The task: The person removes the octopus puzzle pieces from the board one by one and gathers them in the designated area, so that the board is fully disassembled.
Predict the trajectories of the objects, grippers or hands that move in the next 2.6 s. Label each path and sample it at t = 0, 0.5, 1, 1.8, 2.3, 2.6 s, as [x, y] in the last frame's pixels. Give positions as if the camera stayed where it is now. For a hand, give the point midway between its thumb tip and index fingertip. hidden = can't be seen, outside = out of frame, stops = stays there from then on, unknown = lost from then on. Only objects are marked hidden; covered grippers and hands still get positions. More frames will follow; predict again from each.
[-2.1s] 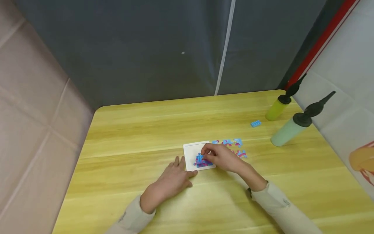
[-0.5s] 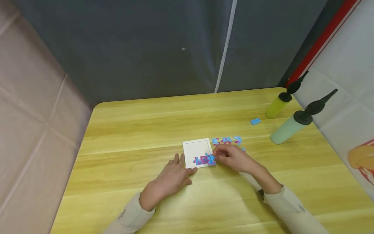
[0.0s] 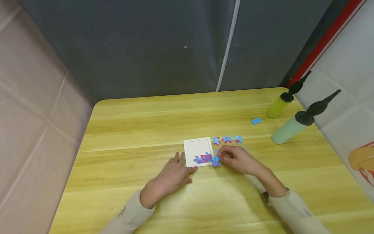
blue and purple corner puzzle piece: [216, 161] [221, 164] [223, 166] stops
right hand: [220, 160] [225, 162] [227, 164] [226, 162] [214, 159] [208, 158]

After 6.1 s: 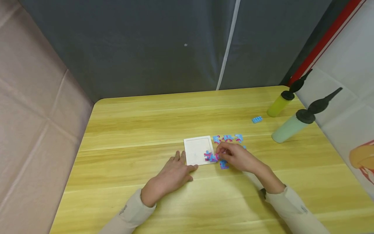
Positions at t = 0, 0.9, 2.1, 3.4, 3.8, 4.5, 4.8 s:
pink and blue edge puzzle piece: [213, 158] [219, 159] [229, 162] [235, 163] stops
right hand: [218, 157] [225, 158] [235, 160] [240, 161] [240, 161] [231, 157] [223, 157]

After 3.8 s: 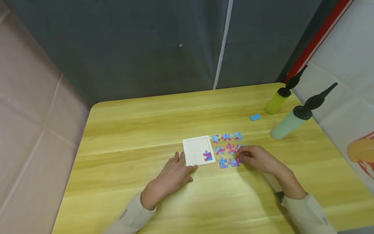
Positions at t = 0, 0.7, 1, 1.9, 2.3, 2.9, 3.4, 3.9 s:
right hand: [239, 159] [230, 155] [222, 157] [211, 157] [211, 156] [207, 157] stops

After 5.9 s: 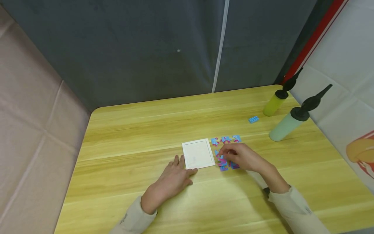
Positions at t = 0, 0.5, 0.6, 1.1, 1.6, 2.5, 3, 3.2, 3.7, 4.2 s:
magenta and blue corner puzzle piece: [222, 161] [228, 159] [228, 159] [233, 161] [236, 163] [243, 163] stops
right hand: [223, 158] [229, 156] [230, 156] [235, 157] [238, 158] [244, 159] stops

